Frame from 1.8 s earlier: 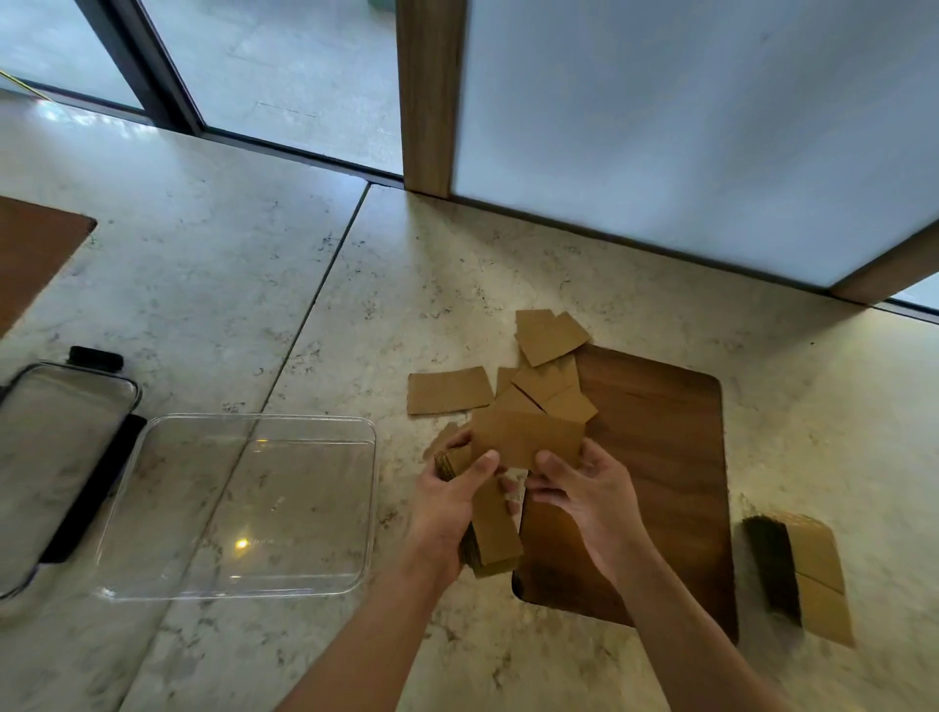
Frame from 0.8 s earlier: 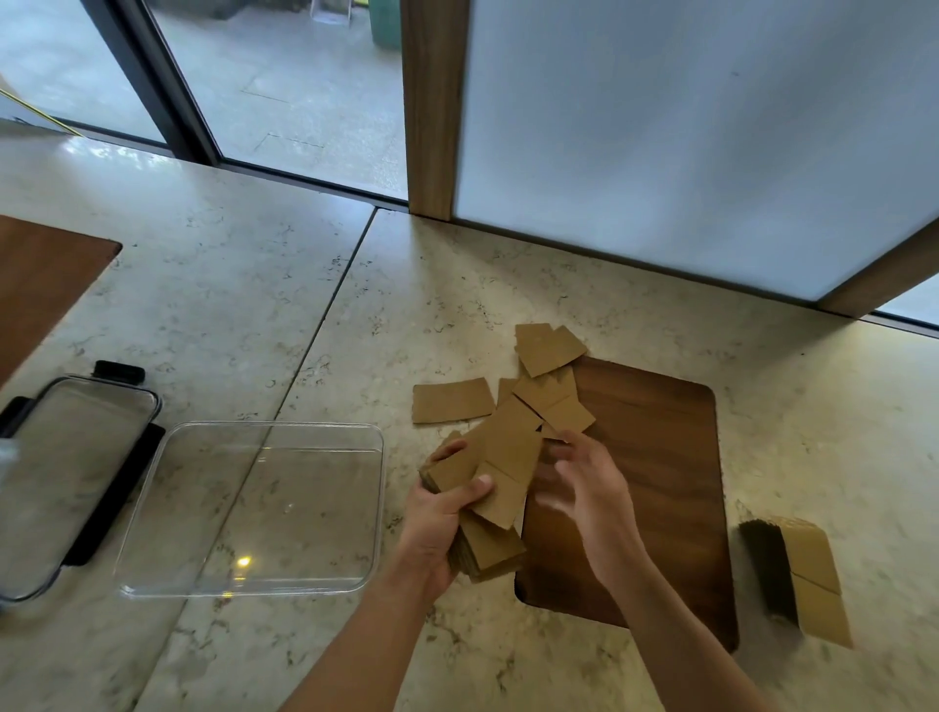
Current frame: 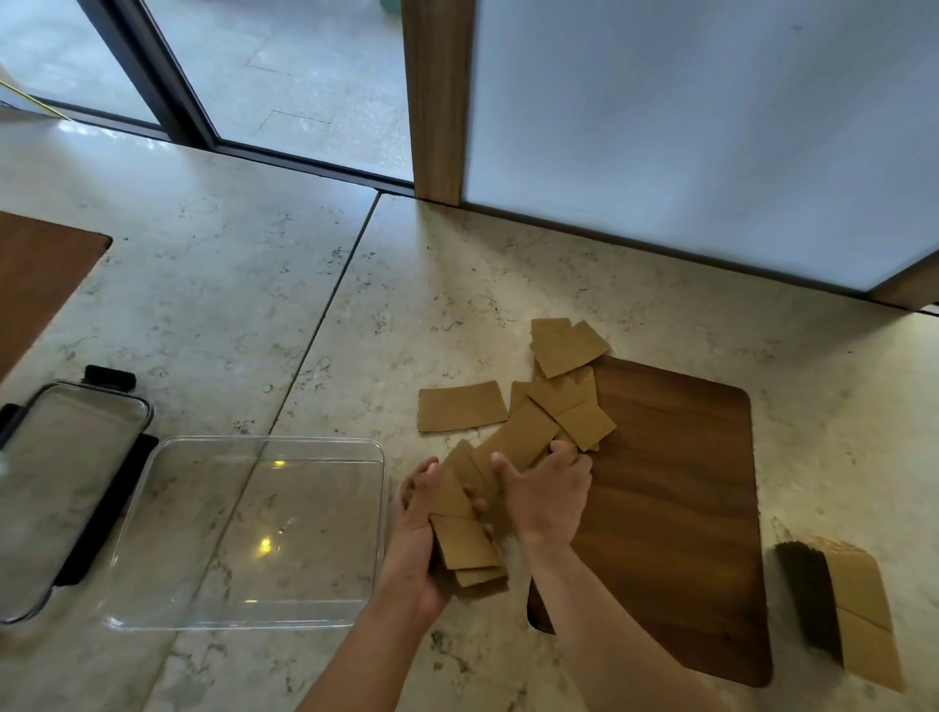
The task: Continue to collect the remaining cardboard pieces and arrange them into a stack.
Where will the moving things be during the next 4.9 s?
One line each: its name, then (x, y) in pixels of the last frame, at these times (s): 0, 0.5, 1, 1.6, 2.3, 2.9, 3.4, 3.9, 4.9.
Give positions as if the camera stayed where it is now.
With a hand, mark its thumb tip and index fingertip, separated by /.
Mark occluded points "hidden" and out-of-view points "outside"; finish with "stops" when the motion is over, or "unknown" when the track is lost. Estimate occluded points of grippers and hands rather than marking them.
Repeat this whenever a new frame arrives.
gathered stack of cardboard sleeves: (467, 543) (478, 547) (444, 552) (449, 509) (493, 544) (492, 504) (504, 480) (510, 448) (536, 435)
brown cardboard sleeve: (461, 407) (461, 407) (461, 407) (443, 409) (539, 498) (496, 490) hidden hidden hidden
brown cardboard sleeve: (516, 440) (499, 518) hidden hidden hidden hidden hidden hidden hidden
brown cardboard sleeve: (468, 465) (468, 465) (485, 489) hidden hidden hidden hidden hidden hidden
brown cardboard sleeve: (521, 395) (521, 395) (521, 395) (521, 395) (521, 395) (554, 436) (558, 439) hidden hidden
brown cardboard sleeve: (572, 410) (572, 410) (572, 410) (572, 410) (572, 410) (572, 410) (572, 410) (588, 405) (542, 426)
brown cardboard sleeve: (581, 434) (581, 434) (581, 434) (581, 434) (581, 434) (581, 434) (581, 434) (581, 434) (566, 410)
left hand: (447, 467)/(456, 461) (490, 485)/(480, 471) (461, 487)/(435, 484) (469, 469)/(443, 447) (492, 470)/(503, 481) (500, 482)/(498, 450) (537, 434)/(508, 421) (536, 412)/(509, 388) (553, 405)/(535, 378)
right hand: (495, 453)/(555, 447) (521, 504)/(522, 505) (499, 497)/(514, 478) (447, 425)/(445, 379) (563, 492)/(554, 475) (564, 462)/(545, 454) (564, 448)/(547, 454) (605, 388)/(608, 388) (572, 370)/(564, 384)

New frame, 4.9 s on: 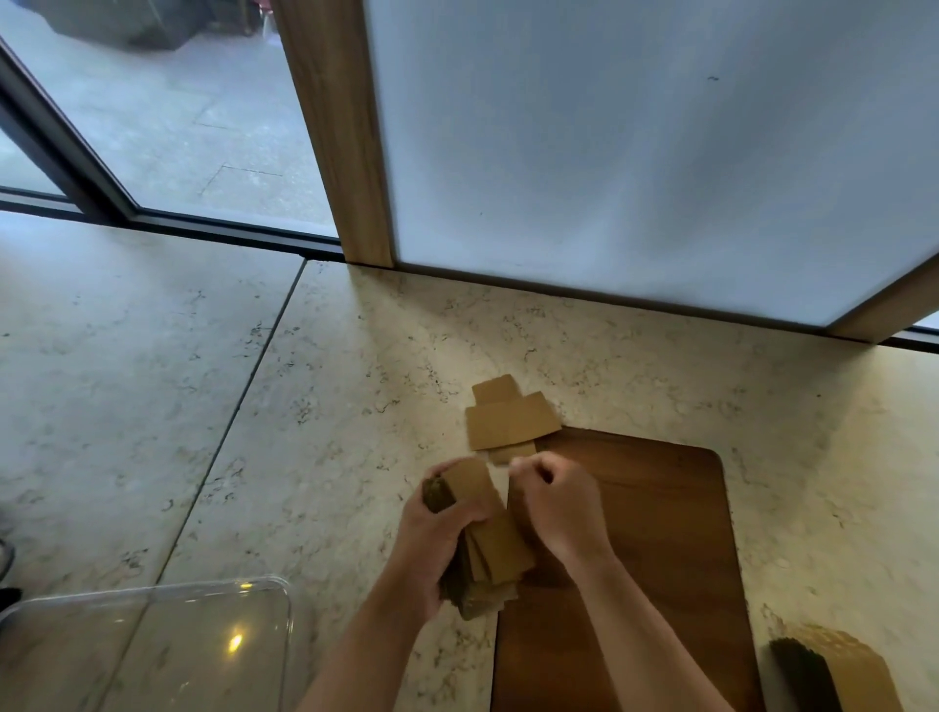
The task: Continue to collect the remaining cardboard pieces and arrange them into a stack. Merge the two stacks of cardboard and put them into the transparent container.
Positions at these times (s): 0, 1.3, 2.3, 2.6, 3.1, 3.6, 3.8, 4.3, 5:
gathered stack of cardboard sleeves: (478, 543) (452, 518) (614, 603) (604, 604) (585, 597) outside outside outside outside
left hand: (495, 505)/(475, 469) (478, 489)/(444, 437) (576, 548)/(576, 528) (564, 551)/(572, 522) (563, 551)/(573, 524) (790, 679)/(744, 601) (880, 707)/(779, 614) outside/(802, 612) (871, 654)/(915, 701)
right hand: (518, 454)/(511, 470) (465, 471)/(455, 469) (664, 585)/(665, 546) (658, 580)/(638, 557) (580, 629)/(578, 552) outside outside outside outside

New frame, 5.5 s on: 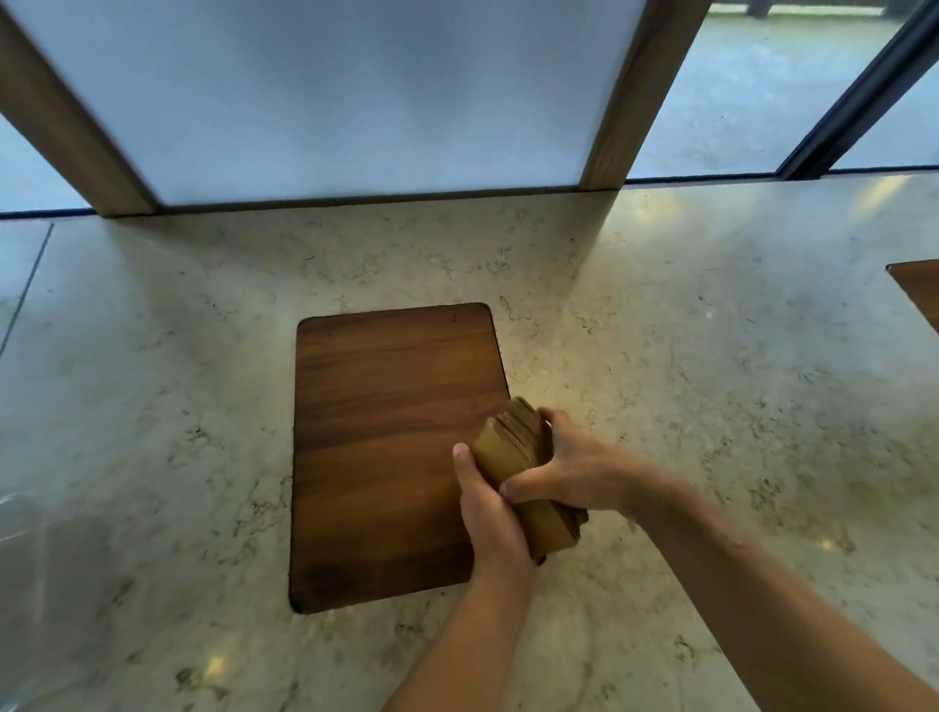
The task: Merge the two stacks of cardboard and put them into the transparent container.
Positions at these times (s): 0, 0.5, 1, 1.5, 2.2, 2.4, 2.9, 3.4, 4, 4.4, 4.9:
gathered stack of cardboard sleeves: (525, 474) (355, 449) (328, 455) (345, 449) (371, 457) (374, 457) (375, 449) (375, 449) (355, 443) (152, 504) outside
left hand: (460, 443)/(526, 445) (304, 452)/(367, 425) (274, 443)/(276, 407) (326, 447)/(344, 404) (337, 429)/(332, 404) (340, 428)/(334, 407) (369, 461)/(342, 412) (378, 507)/(345, 408) (383, 497)/(337, 391) outside outside
right hand: (493, 495)/(522, 424) (327, 487)/(349, 366) (333, 520)/(313, 393) (332, 501)/(349, 374) (403, 411)/(407, 378) (374, 509)/(410, 386) (400, 505)/(394, 384) (404, 521)/(384, 384) (365, 501)/(344, 404) (88, 559)/(172, 491) outside

